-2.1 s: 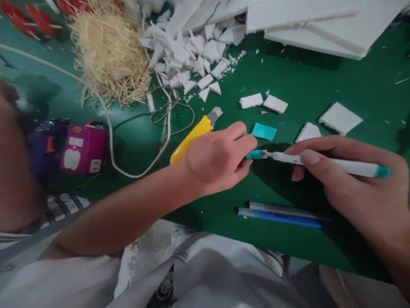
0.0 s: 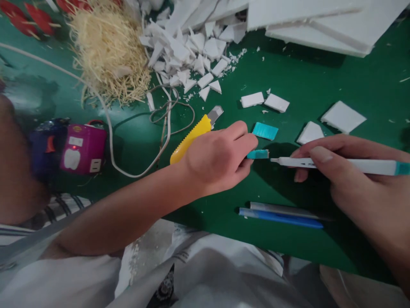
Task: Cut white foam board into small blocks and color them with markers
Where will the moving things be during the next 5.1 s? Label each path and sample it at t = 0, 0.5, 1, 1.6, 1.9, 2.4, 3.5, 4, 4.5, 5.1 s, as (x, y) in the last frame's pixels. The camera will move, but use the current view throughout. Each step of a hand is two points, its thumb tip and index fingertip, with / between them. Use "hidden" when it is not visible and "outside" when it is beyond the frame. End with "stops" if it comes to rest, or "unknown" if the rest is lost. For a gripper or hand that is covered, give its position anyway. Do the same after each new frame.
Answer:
white marker with teal end: (341, 165) (341, 163) (342, 163) (334, 166) (330, 168) (331, 168) (337, 166) stops
left hand: (243, 154)/(244, 154) (242, 154)/(244, 154) (238, 153)/(252, 140) (248, 160)/(246, 149) (247, 159)/(246, 147) (248, 159)/(246, 147) (244, 156)/(245, 153) stops
right hand: (304, 145)/(293, 160) (299, 142)/(295, 158) (304, 142)/(295, 157) (297, 151)/(289, 159) (290, 156)/(285, 162) (294, 155)/(287, 162) (302, 151)/(292, 158) (300, 148)/(292, 160) (295, 150)/(290, 163) (300, 149)/(291, 161)

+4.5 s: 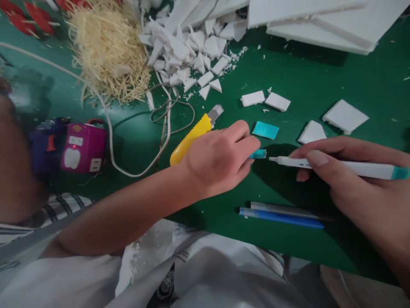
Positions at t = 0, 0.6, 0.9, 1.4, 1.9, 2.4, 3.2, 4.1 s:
right hand: (297, 149)/(292, 162) (302, 148)/(293, 160) (302, 144)/(293, 159) (299, 149)/(292, 161) (302, 149)/(293, 158) (301, 147)/(292, 154) (300, 144)/(293, 159) (300, 148)/(292, 161)

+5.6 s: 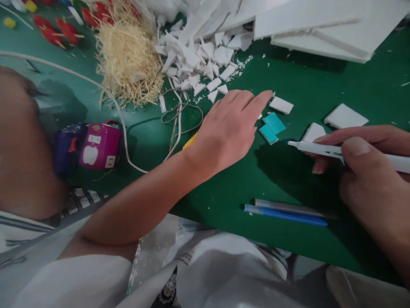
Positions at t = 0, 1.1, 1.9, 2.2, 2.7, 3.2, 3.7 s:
white marker with teal end: (356, 156) (347, 162) (349, 161) (353, 160) (350, 162) (344, 171) (345, 170)
translucent teal marker cap: hidden hidden hidden (216, 151) (239, 156) (266, 163) (272, 163)
small white rectangular foam block: (259, 115) (258, 154) (261, 153) stops
left hand: (247, 121)/(266, 99) (252, 154)/(251, 151) (242, 138)/(238, 137) (212, 146)/(203, 147) (238, 154)/(237, 160) (249, 158)/(249, 165) (258, 157)/(258, 163)
right hand: (334, 137)/(316, 142) (309, 144)/(301, 155) (312, 145)/(304, 155) (314, 140)/(305, 154) (323, 145)/(308, 153) (310, 166)/(298, 165) (305, 169)/(298, 164)

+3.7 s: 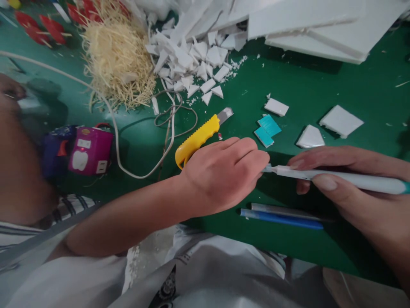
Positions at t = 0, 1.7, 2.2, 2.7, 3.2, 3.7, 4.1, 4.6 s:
white marker with teal end: (340, 178) (297, 203) stops
translucent teal marker cap: (267, 169) (262, 198) stops
blue marker: (283, 219) (293, 223) (302, 255) (297, 173) (291, 184) (315, 168) (388, 151) (371, 160)
translucent blue marker cap: (249, 213) hidden hidden (258, 176) (270, 181) (270, 169) (265, 180) (261, 189)
left hand: (253, 163)/(254, 168) (273, 231)/(265, 223) (280, 250)/(259, 243) (276, 186)/(271, 183) (293, 188)/(285, 188) (279, 178)/(279, 173) (269, 183)/(265, 191) (253, 161)/(253, 152)

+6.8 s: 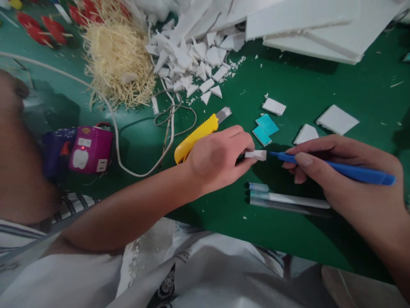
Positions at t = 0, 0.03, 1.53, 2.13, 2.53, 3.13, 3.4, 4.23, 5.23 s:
small white rectangular foam block: (256, 155) (256, 155) (276, 166) (275, 166) (277, 162) (282, 160) (282, 159) (291, 168) (291, 165)
blue marker: (334, 168) (336, 168) (329, 168) (331, 167) (335, 164) (339, 164) (342, 163) (328, 180) (329, 175)
left hand: (250, 156)/(247, 154) (251, 155)/(247, 154) (271, 161)/(281, 159) (261, 156)/(267, 162) (239, 143)/(239, 146) (265, 164)/(264, 171) (265, 164)/(267, 164) (264, 162)/(269, 166) (266, 162)/(271, 164)
right hand: (285, 150)/(289, 157) (286, 150)/(289, 157) (279, 164)/(279, 152) (283, 163)/(281, 150) (286, 158)/(287, 147) (288, 156)/(290, 147) (288, 157)/(292, 148) (285, 174)/(275, 165) (286, 168)/(273, 165)

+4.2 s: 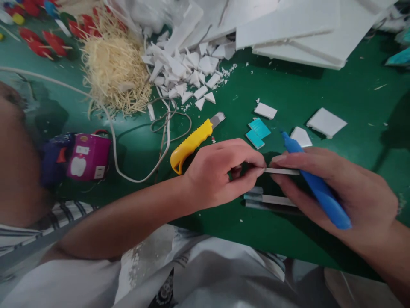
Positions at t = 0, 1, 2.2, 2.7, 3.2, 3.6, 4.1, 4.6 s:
small white rectangular foam block: (281, 171) (281, 168) (270, 165) (267, 168) (259, 161) (252, 162) (252, 159) (252, 159)
blue marker: (315, 181) (315, 177) (311, 171) (317, 175) (332, 160) (337, 171) (326, 172) (320, 169)
left hand: (256, 166)/(261, 169) (258, 165)/(263, 167) (264, 169)/(270, 158) (266, 171)/(264, 161) (247, 163)/(257, 158) (244, 163)/(243, 160) (244, 160)/(242, 158) (244, 159)/(240, 159)
right hand: (276, 176)/(265, 168) (277, 171)/(264, 168) (281, 167)/(271, 156) (280, 164)/(275, 158) (299, 156)/(287, 145) (291, 156)/(294, 156) (278, 157)/(288, 164) (276, 156)/(281, 160)

